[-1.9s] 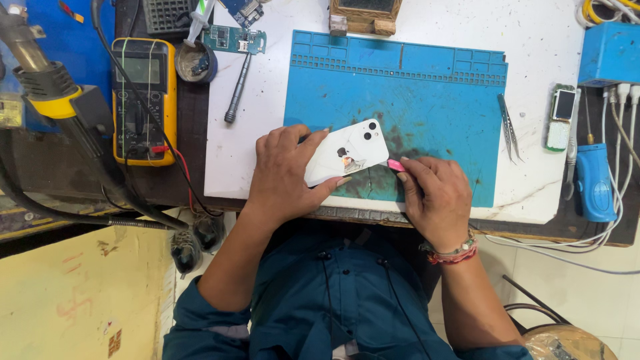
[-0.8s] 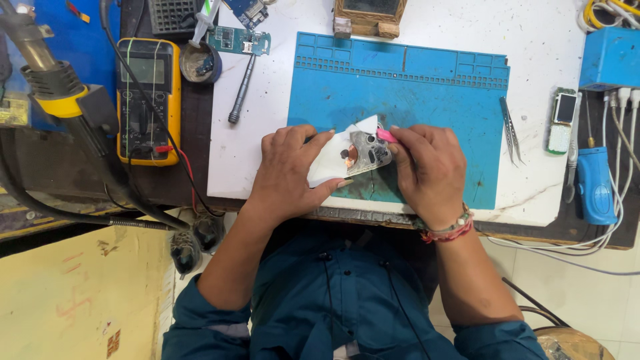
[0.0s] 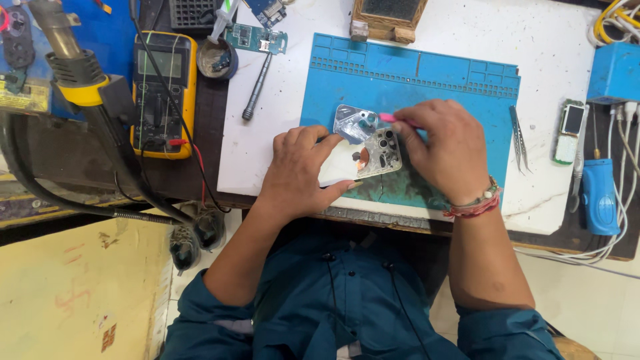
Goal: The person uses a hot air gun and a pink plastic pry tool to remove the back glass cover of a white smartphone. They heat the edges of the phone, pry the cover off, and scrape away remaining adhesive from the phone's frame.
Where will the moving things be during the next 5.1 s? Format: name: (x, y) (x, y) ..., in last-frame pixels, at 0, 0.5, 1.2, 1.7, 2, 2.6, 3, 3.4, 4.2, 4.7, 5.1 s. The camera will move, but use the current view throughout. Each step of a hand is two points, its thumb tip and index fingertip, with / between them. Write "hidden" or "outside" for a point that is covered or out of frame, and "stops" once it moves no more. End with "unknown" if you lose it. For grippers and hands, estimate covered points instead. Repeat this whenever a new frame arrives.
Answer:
white smartphone: (358, 158) (357, 158) (357, 158) (355, 158) (355, 160) (365, 167) (373, 156) (371, 162) (379, 158) stops
pink pry tool: (389, 119) (373, 116) (374, 112) (380, 114) (378, 111) (444, 71) (433, 83) (417, 81) (458, 141) (459, 145) (458, 155)
broken back glass piece with camera cutout: (355, 123) (354, 114) (356, 110) (363, 109) (360, 108) (421, 63) (418, 59) (421, 65) (443, 101) (432, 128) (443, 130)
left hand: (348, 187)/(340, 138) (348, 187)/(339, 137) (349, 187)/(339, 135) (349, 185)/(338, 134) (348, 186)/(339, 134) (348, 189)/(343, 136) (356, 189)/(342, 129) (355, 188)/(342, 132) (337, 172)/(356, 111) (323, 170)/(318, 123) (416, 142)/(429, 133)
right hand: (396, 124)/(399, 118) (381, 121)/(381, 115) (380, 121)/(382, 115) (386, 121)/(389, 114) (386, 119)/(386, 113) (448, 77)/(451, 74) (433, 89)/(440, 80) (421, 86)/(423, 82) (462, 151)/(465, 143) (461, 158)/(464, 143) (462, 166)/(465, 155)

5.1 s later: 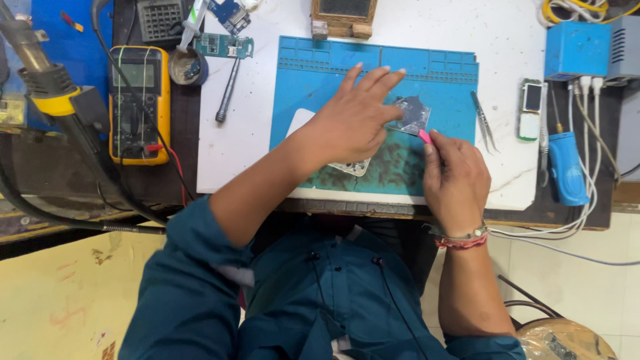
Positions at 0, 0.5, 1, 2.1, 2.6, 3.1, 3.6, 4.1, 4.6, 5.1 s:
pink pry tool: (425, 137) (463, 139) (386, 136) (403, 152) (360, 190) (340, 174) (346, 178) (373, 155) stops
black and yellow hot air gun: (59, 106) (59, 106) (59, 106) (52, 116) (247, 102) (348, 139) (277, 117) (325, 98) stops
left hand: (383, 128)/(397, 119) (377, 108)/(390, 87) (308, 191)/(309, 169) (107, 173)/(103, 180) (232, 174)/(202, 161) (315, 268)/(311, 263) (233, 185)/(226, 154) (337, 57)/(322, 61) (335, 59)/(321, 67) (325, 55)/(317, 62)
right hand: (430, 147)/(432, 136) (463, 150)/(467, 134) (387, 144)/(380, 135) (401, 161)/(397, 147) (335, 198)/(338, 172) (313, 174)/(303, 168) (351, 188)/(334, 173) (379, 165)/(382, 151) stops

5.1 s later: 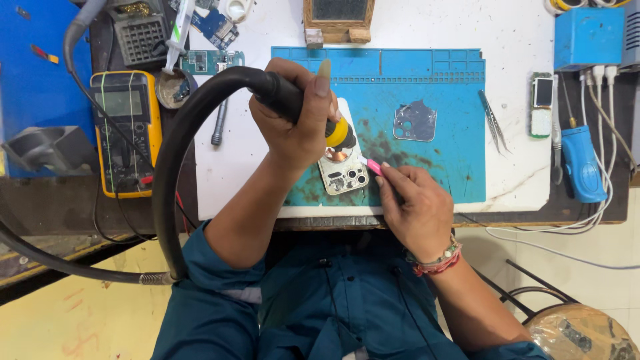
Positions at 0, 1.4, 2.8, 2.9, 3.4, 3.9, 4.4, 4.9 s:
pink pry tool: (375, 167) (372, 151) (367, 129) (367, 129) (367, 128) (367, 128) (367, 128) (362, 115)
black and yellow hot air gun: (320, 119) (299, 113) (288, 105) stops
left hand: (323, 78)/(313, 84) (290, 78)/(280, 83) (270, 70)/(262, 75) (270, 69)/(261, 75) (271, 71)/(263, 75) (270, 70)/(261, 76) (267, 65)/(259, 72) (273, 68)/(264, 73)
right hand: (380, 177)/(383, 164) (379, 162)/(382, 149) (377, 136)/(377, 126) (377, 135)/(377, 125) (377, 135)/(377, 127) (376, 135)/(377, 125) (376, 134)/(380, 125) (372, 119)/(372, 110)

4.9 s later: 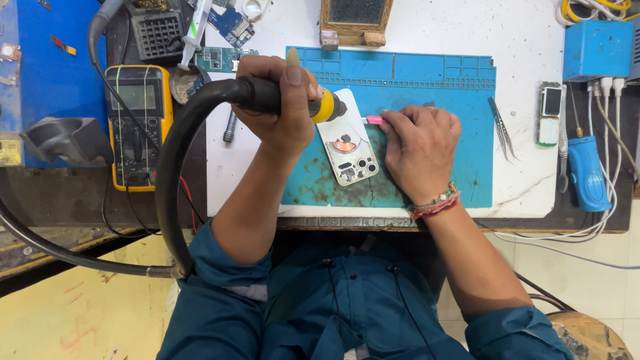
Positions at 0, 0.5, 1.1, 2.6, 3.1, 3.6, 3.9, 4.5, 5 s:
white smartphone: (344, 138) (344, 138) (344, 138) (344, 138) (344, 138) (340, 128) (351, 136) (330, 141) (330, 141)
pink pry tool: (375, 120) (369, 112) (369, 111) (357, 102) (349, 103) (366, 155) (372, 166) (369, 185) (382, 153)
black and yellow hot air gun: (306, 103) (304, 103) (296, 96) (280, 87) (273, 87) (280, 88) (277, 91) (286, 101) (296, 97)
left hand: (295, 70)/(286, 75) (291, 71)/(281, 76) (277, 65)/(266, 70) (257, 50)/(253, 59) (246, 46)/(241, 56) (255, 52)/(248, 58) (255, 53)/(249, 60) (269, 63)/(262, 68) (282, 58)/(277, 64)
right hand: (384, 123)/(385, 115) (376, 118)/(377, 109) (374, 116)/(376, 109) (367, 106)/(367, 100) (363, 114)/(359, 104) (340, 178)/(378, 130) (345, 179)/(384, 150) (371, 189)/(374, 182) (389, 164)/(392, 152)

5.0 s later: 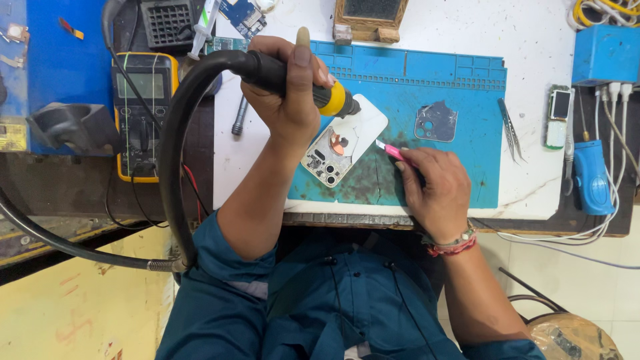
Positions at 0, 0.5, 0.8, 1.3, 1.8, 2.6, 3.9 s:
pink pry tool: (394, 152) (396, 132) (397, 125) (393, 123) (391, 122) (391, 122) (381, 112)
right hand: (400, 164)/(404, 152) (400, 141)/(404, 126) (397, 133)/(402, 120) (399, 132)/(402, 121) (396, 132)/(402, 122) (395, 133)/(401, 121) (386, 124)/(390, 115)

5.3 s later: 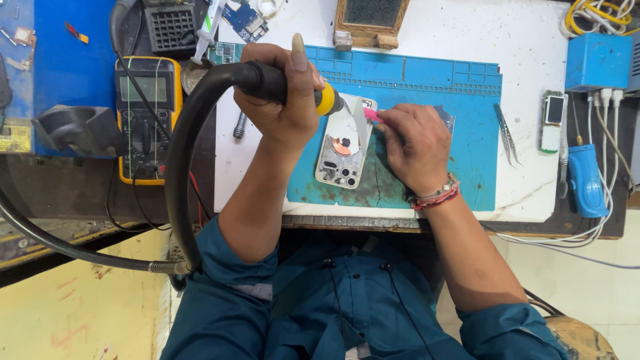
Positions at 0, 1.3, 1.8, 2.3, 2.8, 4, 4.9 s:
white smartphone: (345, 141) (345, 141) (345, 141) (345, 141) (345, 141) (346, 167) (348, 170)
pink pry tool: (372, 115) (374, 115) (375, 120) (380, 125) (378, 125) (395, 154) (440, 108)
black and yellow hot air gun: (307, 94) (301, 104) (289, 159) (58, 107) (73, 140) stops
left hand: (303, 54)/(294, 64) (286, 72)/(276, 75) (227, 171)/(222, 162) (43, 196)/(101, 170) (316, 199)/(290, 178) (343, 203)/(328, 141) (343, 204)/(332, 144)
right hand: (381, 125)/(383, 114) (381, 123)/(384, 117) (379, 127)/(383, 121) (379, 130)/(383, 124) (382, 132)/(386, 126) (400, 162)/(401, 149) (444, 119)/(443, 107)

